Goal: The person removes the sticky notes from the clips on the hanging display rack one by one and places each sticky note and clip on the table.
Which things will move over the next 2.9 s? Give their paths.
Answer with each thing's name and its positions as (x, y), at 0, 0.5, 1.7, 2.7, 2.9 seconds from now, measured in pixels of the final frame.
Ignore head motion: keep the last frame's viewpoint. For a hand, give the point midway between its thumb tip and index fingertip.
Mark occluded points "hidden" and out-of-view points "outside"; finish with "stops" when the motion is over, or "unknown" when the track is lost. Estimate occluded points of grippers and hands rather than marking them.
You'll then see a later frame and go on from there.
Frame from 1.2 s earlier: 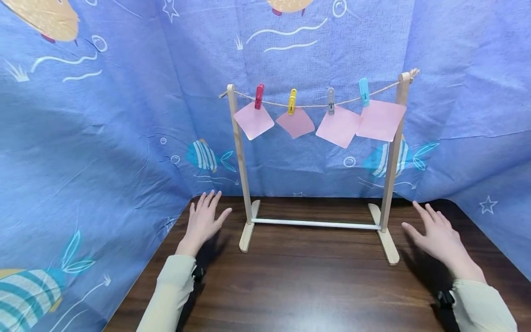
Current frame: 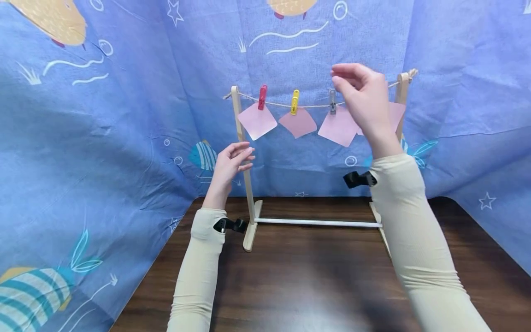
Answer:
pink sticky note: (257, 121) (257, 121) (257, 124) (259, 134) (249, 138)
red clothespin: (262, 97) (262, 97) (261, 103) (269, 86) (288, 88)
right hand: (336, 70) (275, 75) (260, 86) (271, 70) (283, 73)

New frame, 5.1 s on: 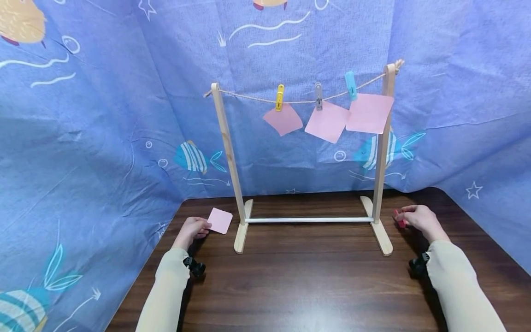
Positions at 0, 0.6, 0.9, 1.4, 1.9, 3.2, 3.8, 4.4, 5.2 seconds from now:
pink sticky note: (283, 120) (283, 120) (283, 120) (283, 120) (283, 120) (283, 120) (285, 120) (281, 123) (272, 128)
left hand: (208, 227) (210, 231) (210, 231) (206, 223) (193, 189) (257, 141) (277, 130) (275, 133) (264, 138)
right hand: (404, 216) (395, 217) (394, 216) (404, 206) (419, 168) (315, 86) (282, 88) (279, 89) (284, 78)

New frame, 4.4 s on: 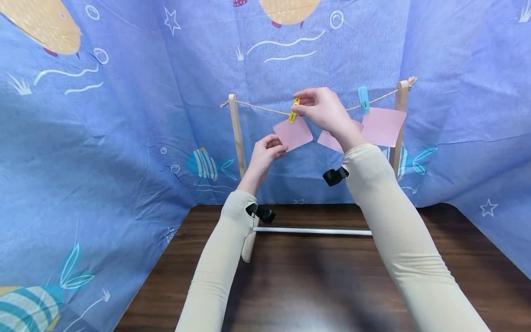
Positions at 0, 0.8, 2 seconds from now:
pink sticky note: (293, 133) (284, 137) (199, 163)
yellow clothespin: (294, 111) (298, 102) (437, 134)
left hand: (288, 142) (277, 147) (191, 170)
right hand: (294, 100) (300, 90) (436, 120)

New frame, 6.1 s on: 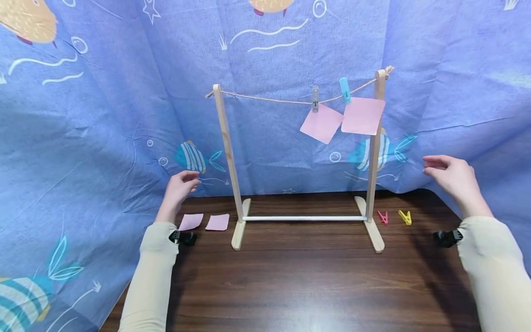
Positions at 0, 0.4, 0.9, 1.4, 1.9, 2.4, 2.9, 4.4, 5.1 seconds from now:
pink sticky note: (321, 123) (321, 123) (321, 123) (321, 123) (322, 124) (319, 125) (319, 123) (307, 153) (239, 188)
gray clothespin: (315, 100) (315, 100) (315, 100) (315, 100) (316, 100) (317, 102) (315, 100) (340, 105) (420, 148)
left hand: (197, 177) (243, 162) (284, 143) (315, 139) (318, 135) (314, 135) (314, 133) (299, 160) (228, 196)
right hand: (426, 162) (410, 124) (364, 79) (331, 77) (317, 84) (315, 85) (315, 84) (341, 94) (418, 139)

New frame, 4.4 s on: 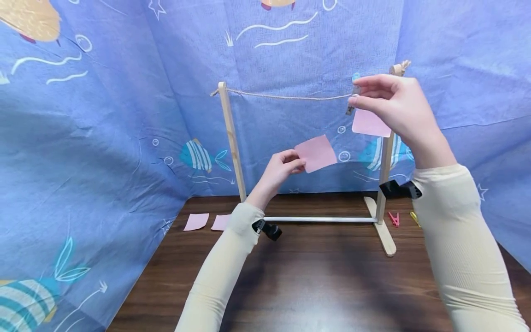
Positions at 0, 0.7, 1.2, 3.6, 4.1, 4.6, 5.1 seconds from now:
pink sticky note: (315, 153) (245, 189) (216, 211) (215, 251) (218, 252) stops
gray clothespin: (352, 102) (438, 148) (445, 184) (406, 247) stops
left hand: (307, 160) (234, 196) (204, 215) (204, 251) (208, 252) (215, 233) (256, 184)
right hand: (353, 91) (436, 138) (445, 171) (405, 242) (403, 241) (416, 226) (431, 162)

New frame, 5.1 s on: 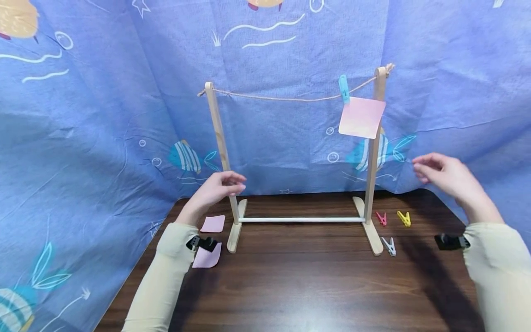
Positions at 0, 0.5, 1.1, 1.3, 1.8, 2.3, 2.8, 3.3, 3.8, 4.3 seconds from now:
pink sticky note: (362, 117) (362, 117) (362, 117) (362, 118) (352, 121) (343, 123) (341, 124) (339, 123) (338, 134) hidden
light blue clothespin: (344, 89) (344, 89) (344, 89) (344, 89) (348, 89) (347, 91) (347, 94) (347, 91) (352, 79) hidden
left hand: (244, 185) (297, 144) (356, 137) (360, 135) (346, 136) (334, 135) (330, 134) (328, 133) (326, 142) unknown
right hand: (415, 164) (420, 93) (390, 66) (378, 63) (356, 72) (352, 77) (347, 76) (346, 73) (359, 60) unknown

